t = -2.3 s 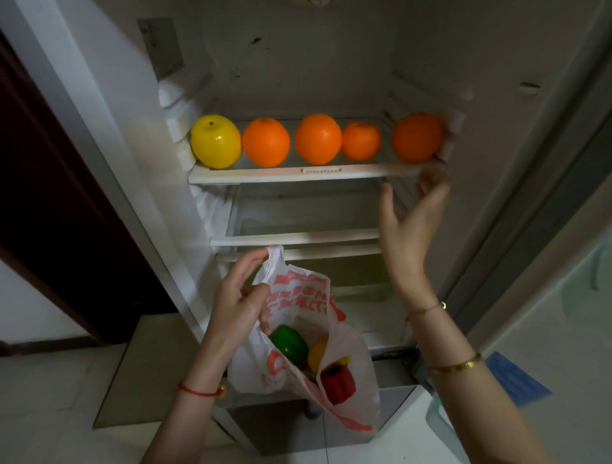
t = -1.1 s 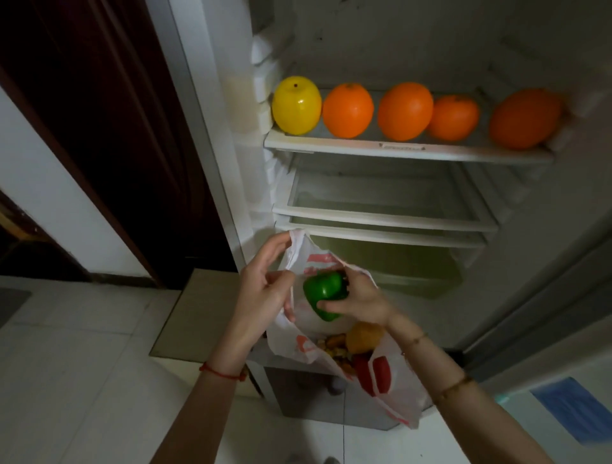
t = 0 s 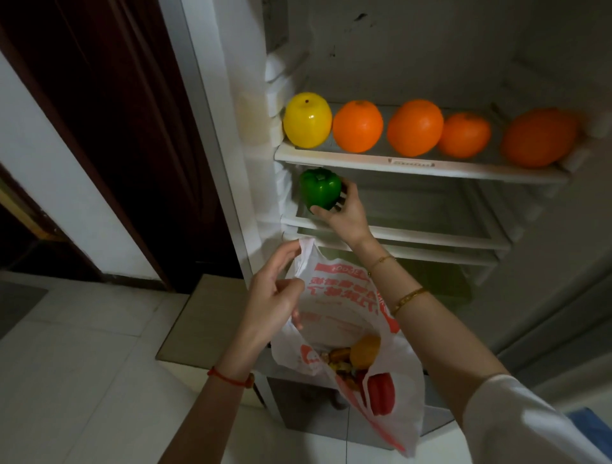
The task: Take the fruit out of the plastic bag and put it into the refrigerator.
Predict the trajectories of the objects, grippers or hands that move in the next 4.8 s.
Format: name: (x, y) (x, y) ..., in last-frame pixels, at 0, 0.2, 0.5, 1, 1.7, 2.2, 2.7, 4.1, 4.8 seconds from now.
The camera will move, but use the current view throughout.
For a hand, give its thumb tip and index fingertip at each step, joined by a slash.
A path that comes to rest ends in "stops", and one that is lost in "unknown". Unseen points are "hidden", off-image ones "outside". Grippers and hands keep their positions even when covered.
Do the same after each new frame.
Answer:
white plastic bag with red print: (349, 344) (349, 348) (353, 359) (368, 366) (362, 354) (359, 353) (359, 351) (364, 362) (365, 352)
yellow potato: (364, 351) (364, 351) (364, 351) (362, 360) (368, 286) (369, 196) (377, 197) stops
red bell pepper: (379, 392) (379, 392) (379, 392) (379, 392) (379, 392) (379, 392) (379, 392) (375, 294) (426, 200)
left hand: (296, 284)/(304, 241) (300, 286)/(308, 243) (313, 294)/(320, 252) (327, 314)/(348, 271) (312, 260)/(321, 261) (313, 261)/(324, 251) (318, 266)/(327, 254) (323, 287)/(338, 262) (327, 268)/(342, 246)
right hand: (311, 211)/(337, 184) (330, 213)/(351, 193) (339, 292)/(336, 300) (357, 353)/(356, 329) (371, 304)/(369, 272) (359, 210)/(380, 187) (383, 212)/(398, 204) (373, 299)/(377, 271) (411, 202)/(439, 182)

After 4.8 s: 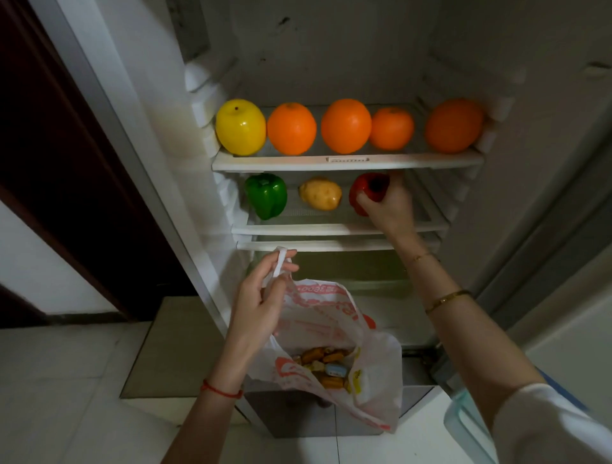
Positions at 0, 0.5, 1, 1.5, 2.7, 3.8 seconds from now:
white plastic bag with red print: (327, 349) (330, 353) (332, 366) (331, 353) (379, 336) (370, 368)
bunch of gold-wrapped candies: (320, 356) (320, 356) (320, 356) (309, 356) (372, 302) (444, 390)
left hand: (280, 273)/(292, 248) (273, 277)/(285, 253) (274, 301)/(294, 277) (274, 297)/(276, 297) (333, 273)/(348, 240) (367, 321)/(389, 301)
right hand: (356, 196)/(379, 174) (375, 204)/(384, 199) (321, 359)/(319, 344) (305, 356)/(313, 358) (370, 302)/(373, 294) (434, 369)/(430, 364)

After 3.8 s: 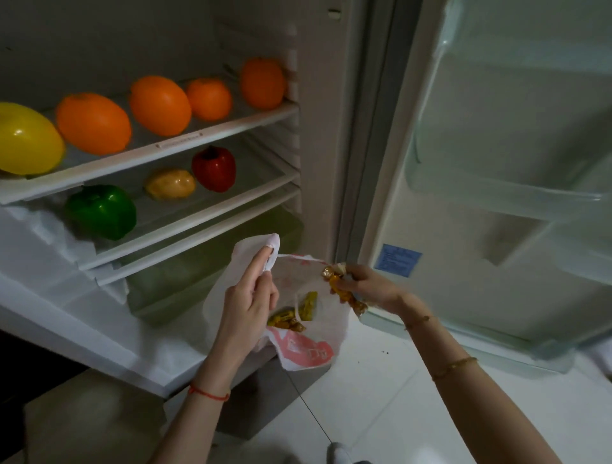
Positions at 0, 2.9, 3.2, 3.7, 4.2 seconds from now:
white plastic bag with red print: (285, 306) (277, 295) (284, 301) (304, 309) (309, 314)
bunch of gold-wrapped candies: (342, 289) (379, 301) (379, 301) hidden hidden
bunch of yellow and gold candies: (284, 320) (270, 315) (283, 305) (393, 284) (397, 306)
left hand: (267, 273)/(275, 245) (247, 277)/(249, 245) (253, 278)/(261, 246) (278, 277)/(288, 246) (277, 281)/(286, 252)
right hand: (333, 282)/(330, 281) (270, 328)/(271, 312) (278, 323)/(283, 306) (382, 296)/(387, 281) (389, 311)/(403, 313)

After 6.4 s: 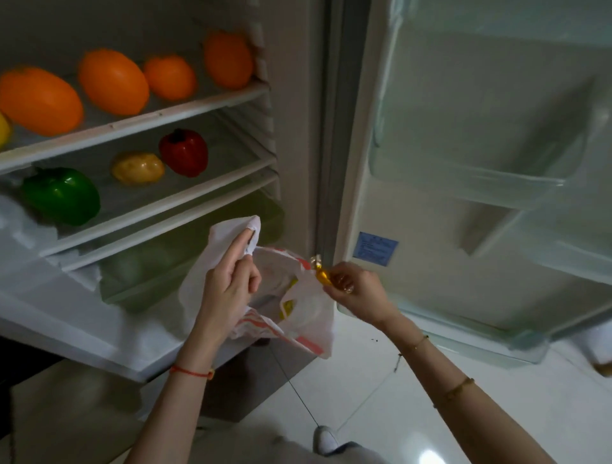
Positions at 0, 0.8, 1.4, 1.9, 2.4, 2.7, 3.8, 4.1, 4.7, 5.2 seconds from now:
white plastic bag with red print: (268, 292) (265, 292) (266, 293) (268, 300) (266, 299) (261, 293) (252, 298) (227, 328) (154, 431) (115, 412)
gold-wrapped candy: (325, 275) (370, 296) (370, 296) (370, 296) (370, 296) (370, 296) hidden hidden hidden hidden
yellow-wrapped candy: (287, 306) (287, 306) (287, 306) (282, 306) (265, 289) (294, 276) (350, 288) (362, 291) stops
left hand: (246, 258)/(254, 227) (244, 264)/(255, 231) (224, 266)/(228, 235) (224, 256)/(230, 228) (227, 255)/(235, 225) (231, 258)/(237, 226) (191, 280)/(180, 237) (117, 336)/(90, 289) outside outside
right hand: (325, 288)/(328, 279) (358, 273)/(362, 273) (282, 294)/(278, 290) (269, 288)/(274, 284) (264, 294)/(267, 290) (292, 284)/(295, 279) (327, 278)/(329, 276) (249, 329)/(255, 308) (117, 411)/(119, 405) (19, 403)/(19, 397)

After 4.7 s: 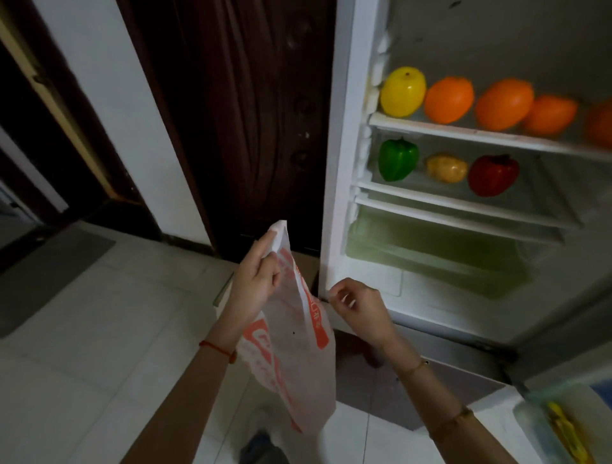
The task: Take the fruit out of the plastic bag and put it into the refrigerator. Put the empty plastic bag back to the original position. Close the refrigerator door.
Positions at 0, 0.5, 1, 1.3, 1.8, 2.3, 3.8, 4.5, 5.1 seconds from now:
white plastic bag with red print: (289, 335) (279, 305) (289, 288) (285, 264) (279, 252) stops
refrigerator door: (579, 402) (579, 402) (579, 402) (579, 402) (579, 402) (579, 402) (579, 402) outside outside
left hand: (270, 252)/(280, 223) (261, 211)/(270, 193) (264, 213)/(273, 208) (264, 215)/(274, 206) (284, 232)/(296, 216) (367, 335)/(382, 312) unknown
right hand: (331, 298)/(333, 296) (292, 251)/(293, 248) (284, 239)/(288, 238) (291, 245)/(295, 240) (339, 273)/(346, 265) (472, 426)/(491, 411) unknown

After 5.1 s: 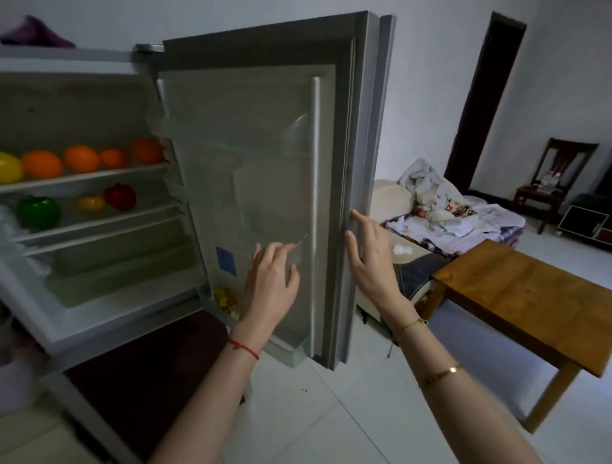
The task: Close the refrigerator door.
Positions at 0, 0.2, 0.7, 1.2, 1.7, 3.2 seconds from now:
refrigerator door: (268, 191) (271, 199) (217, 217) (142, 232) (116, 216) (107, 169)
left hand: (293, 265)/(291, 245) (265, 283)/(261, 259) (169, 317)/(151, 284) (67, 354)/(40, 308) outside outside
right hand: (348, 231)/(353, 213) (342, 243)/(345, 217) (245, 279)/(253, 232) (84, 317)/(88, 263) outside outside

